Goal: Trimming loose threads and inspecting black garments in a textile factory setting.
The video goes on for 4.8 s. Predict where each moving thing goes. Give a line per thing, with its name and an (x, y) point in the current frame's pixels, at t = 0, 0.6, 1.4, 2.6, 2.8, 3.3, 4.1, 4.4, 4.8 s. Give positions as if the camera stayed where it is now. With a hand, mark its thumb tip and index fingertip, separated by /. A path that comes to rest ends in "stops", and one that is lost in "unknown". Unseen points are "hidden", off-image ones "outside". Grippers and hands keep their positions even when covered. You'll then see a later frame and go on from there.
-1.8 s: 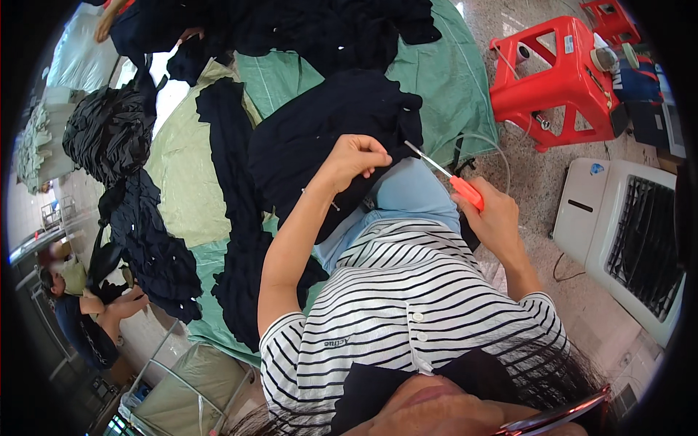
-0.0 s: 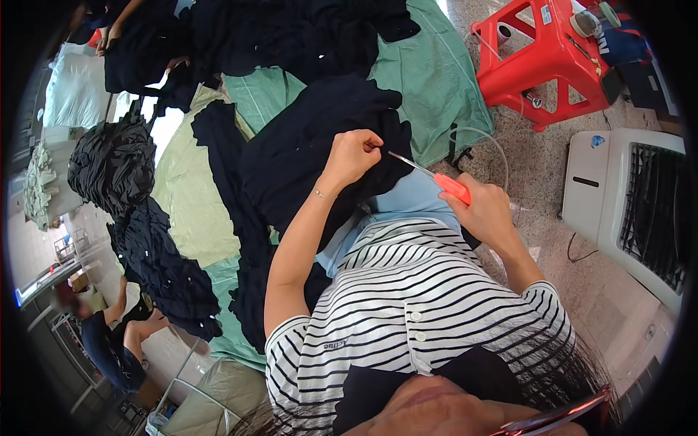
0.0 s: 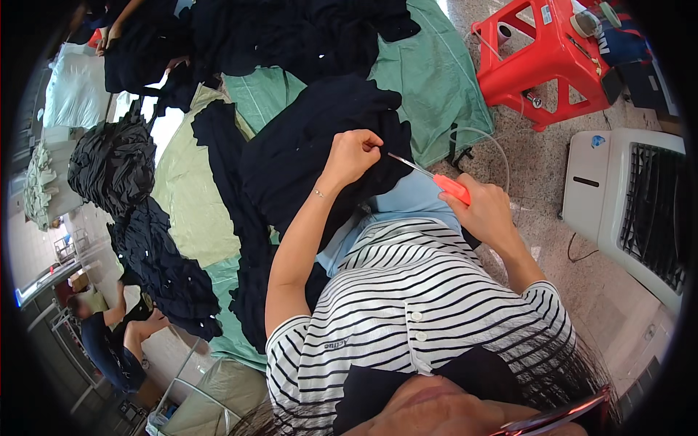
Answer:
red-handled tool with metal tip: (448, 186) (460, 195) (483, 159) (438, 76) (434, 90) (418, 153) (430, 171) (427, 172) (470, 144)
black garment: (318, 147) (315, 150) (313, 157) (266, 387) (243, 404) (254, 311) stops
black garment: hidden hidden hidden (319, 129) (319, 129) (319, 129) (312, 142) (317, 139) (322, 146)
left hand: (377, 150)/(378, 142) (373, 178)/(377, 173) (400, 164)/(397, 158) outside (213, 423)/(209, 424) (309, 154)/(303, 148) (352, 135)/(341, 118) (351, 122)/(349, 124) (407, 167)/(405, 161)
right hand: (443, 196)/(460, 192) (453, 203)/(469, 200) (467, 163)/(478, 159) (422, 86)/(432, 80) (418, 99)/(428, 90) (405, 162)/(422, 153) (421, 179)/(438, 172) (420, 183)/(439, 176) (454, 150)/(471, 149)

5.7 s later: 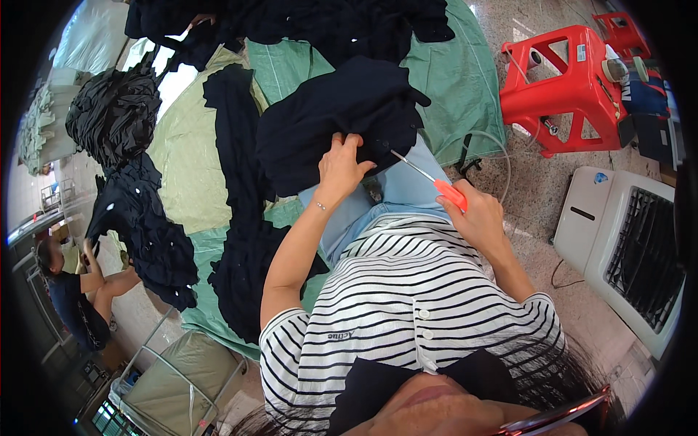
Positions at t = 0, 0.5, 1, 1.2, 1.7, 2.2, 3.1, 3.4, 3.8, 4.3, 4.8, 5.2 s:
red-handled tool with metal tip: (448, 193) (443, 198) (435, 204) (438, 205) (465, 197) (455, 198) (505, 152) (471, 117) (442, 96) (470, 122) (492, 177) (469, 134)
black garment: (336, 122) (334, 124) (333, 122) (334, 121) (333, 123) (331, 122) (264, 205) (257, 310) (265, 374) (257, 300) stops
black garment: hidden hidden hidden hidden hidden hidden hidden (316, 139) (316, 139) (316, 139) (318, 146) (291, 157)
left hand: (365, 162)/(356, 143) (362, 165)/(357, 165) (352, 157)/(353, 155) (360, 158)/(364, 157) (395, 147)/(385, 155) (390, 142)/(389, 151) (177, 244)/(178, 263) (215, 426)/(216, 427) (198, 429)/(194, 433) (277, 183)/(272, 178) (345, 120)/(352, 108) (280, 146)/(272, 135)
right hand: (442, 200)/(458, 197) (434, 206)/(449, 199) (428, 211)/(445, 205) (431, 212)/(446, 205) (457, 201)/(473, 200) (448, 206)/(464, 204) (494, 151)/(501, 148) (458, 118)/(469, 115) (424, 107)/(434, 96) (457, 126)/(468, 120) (481, 175)/(490, 177) (459, 135)/(469, 133)

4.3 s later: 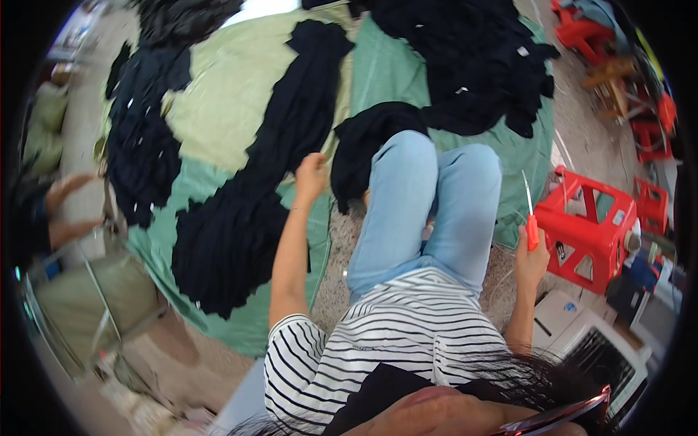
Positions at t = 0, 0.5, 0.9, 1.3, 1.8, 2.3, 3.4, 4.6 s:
red-handled tool with metal tip: (532, 230) (512, 273) (516, 232) (526, 228) (529, 247) (498, 173) (552, 195) (505, 243)
black garment: (365, 140) (362, 148) (343, 146) (221, 178) (421, 198) (410, 190) (422, 162) (413, 192)
left hand: (324, 164)/(323, 157) (410, 146)/(421, 140) (363, 136)/(359, 121) (214, 174)/(194, 146) (429, 225)/(450, 179) (394, 224)/(408, 183) (371, 249)/(399, 232) (423, 95)/(414, 96)
right hand: (524, 227)/(530, 227) (505, 267)/(508, 272) (509, 229)/(514, 231) (519, 225)/(523, 223) (524, 242)/(526, 244) (492, 168)/(494, 165) (538, 202)/(558, 182) (490, 253)/(505, 235)

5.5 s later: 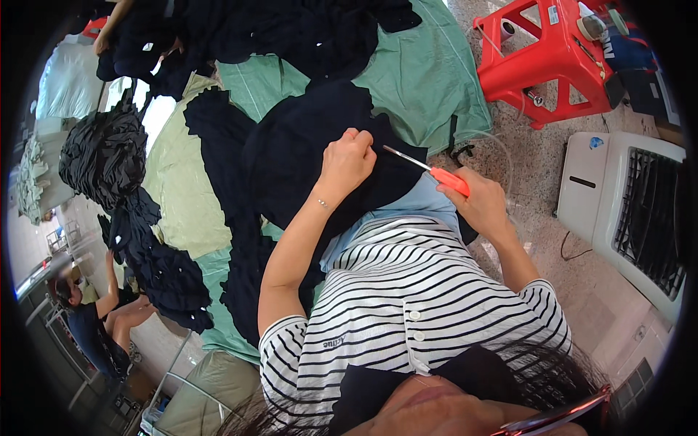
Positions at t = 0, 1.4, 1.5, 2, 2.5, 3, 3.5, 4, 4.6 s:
red-handled tool with metal tip: (447, 180) (468, 187) (461, 205) (448, 205) (463, 202) (495, 154) (474, 103) (455, 76) (441, 103)
black garment: (316, 153) (311, 156) (312, 151) (315, 155) (313, 149) (335, 163) (332, 166) (260, 262) (258, 295)
left hand: (367, 147)/(369, 143) (387, 173)/(383, 162) (388, 168)/(382, 158) (389, 155)/(382, 153) (394, 162)/(390, 157) (360, 91)/(323, 79) (403, 157)/(387, 121) (220, 349)/(214, 346) (204, 270)/(195, 273)
right hand: (440, 190)/(456, 181) (459, 193)/(474, 190) (453, 211)/(469, 205) (444, 212)/(463, 211) (458, 211)/(477, 210) (485, 156)/(493, 158) (462, 109)/(470, 104) (441, 85)/(450, 74) (430, 111)/(444, 103)

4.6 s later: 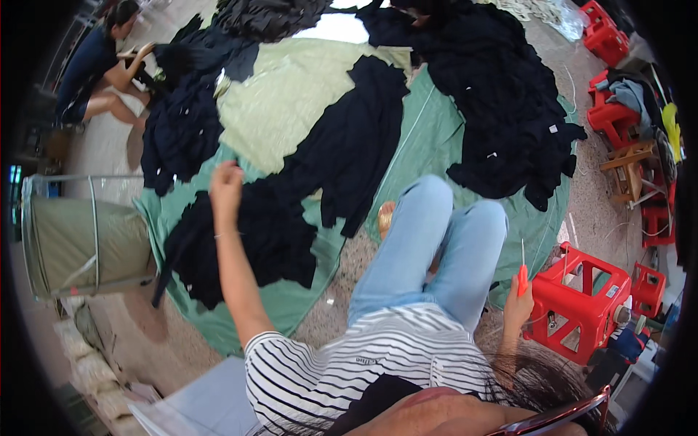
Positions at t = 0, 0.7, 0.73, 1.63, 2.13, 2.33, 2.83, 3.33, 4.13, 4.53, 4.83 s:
red-handled tool with metal tip: (522, 278) hidden hidden (497, 301) (506, 309) (513, 300) (513, 307) (509, 321) (489, 346) (481, 341) (495, 341)
black garment: (354, 136) (354, 136) (363, 135) (315, 175) (263, 197) (192, 227) (443, 251) (431, 240) (429, 237) stops
left hand: (240, 173)/(228, 164) (398, 107)/(375, 79) (406, 113)/(386, 81) (312, 147)/(319, 145) (221, 254)/(211, 191) (363, 340)/(313, 231) (461, 251)/(469, 247) (472, 272)/(477, 259) (462, 282)/(465, 275) (462, 284)/(465, 277) (463, 305)/(465, 296)
right hand: (515, 276)/(521, 278) (494, 326)/(498, 334) (493, 327)/(498, 336) (493, 298)/(496, 305) (505, 305)/(505, 309) (511, 297)/(511, 300) (509, 303)/(510, 307) (502, 323)/(512, 317) (482, 350)/(493, 344) (475, 347)/(485, 346) (488, 344)/(495, 347)

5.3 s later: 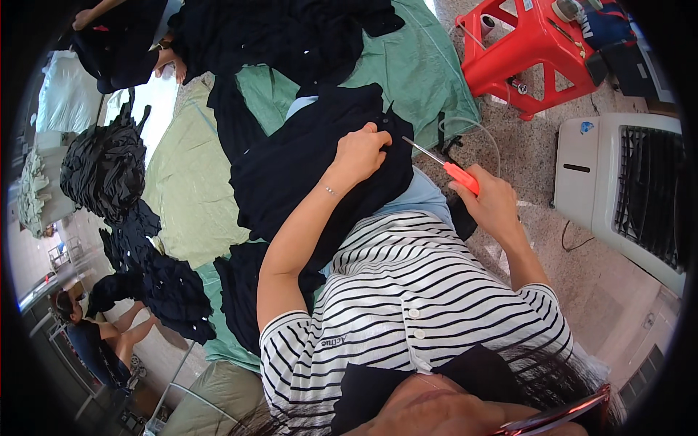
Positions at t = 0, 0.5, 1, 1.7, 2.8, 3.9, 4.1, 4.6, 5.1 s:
red-handled tool with metal tip: (459, 177) (447, 184) (440, 170) (423, 193) (463, 121) (445, 122) (447, 133) (445, 144) (429, 171)
black garment: (322, 163) (320, 162) (327, 170) (322, 174) (297, 199) (237, 292) stops
left hand: (382, 152)/(387, 142) (374, 148)/(375, 143) (322, 101)/(315, 96) (352, 145)/(346, 146) (206, 256)/(204, 219) (278, 157)/(273, 149) (338, 137)/(329, 129) (360, 139)/(355, 121) (357, 150)/(351, 139)
right hand: (454, 185)/(470, 181) (443, 194)/(463, 189) (434, 177)/(450, 169) (419, 203)/(436, 196) (454, 125)/(464, 121) (435, 127)/(450, 126) (438, 138)/(453, 137) (437, 150)/(452, 149) (424, 181)/(443, 176)

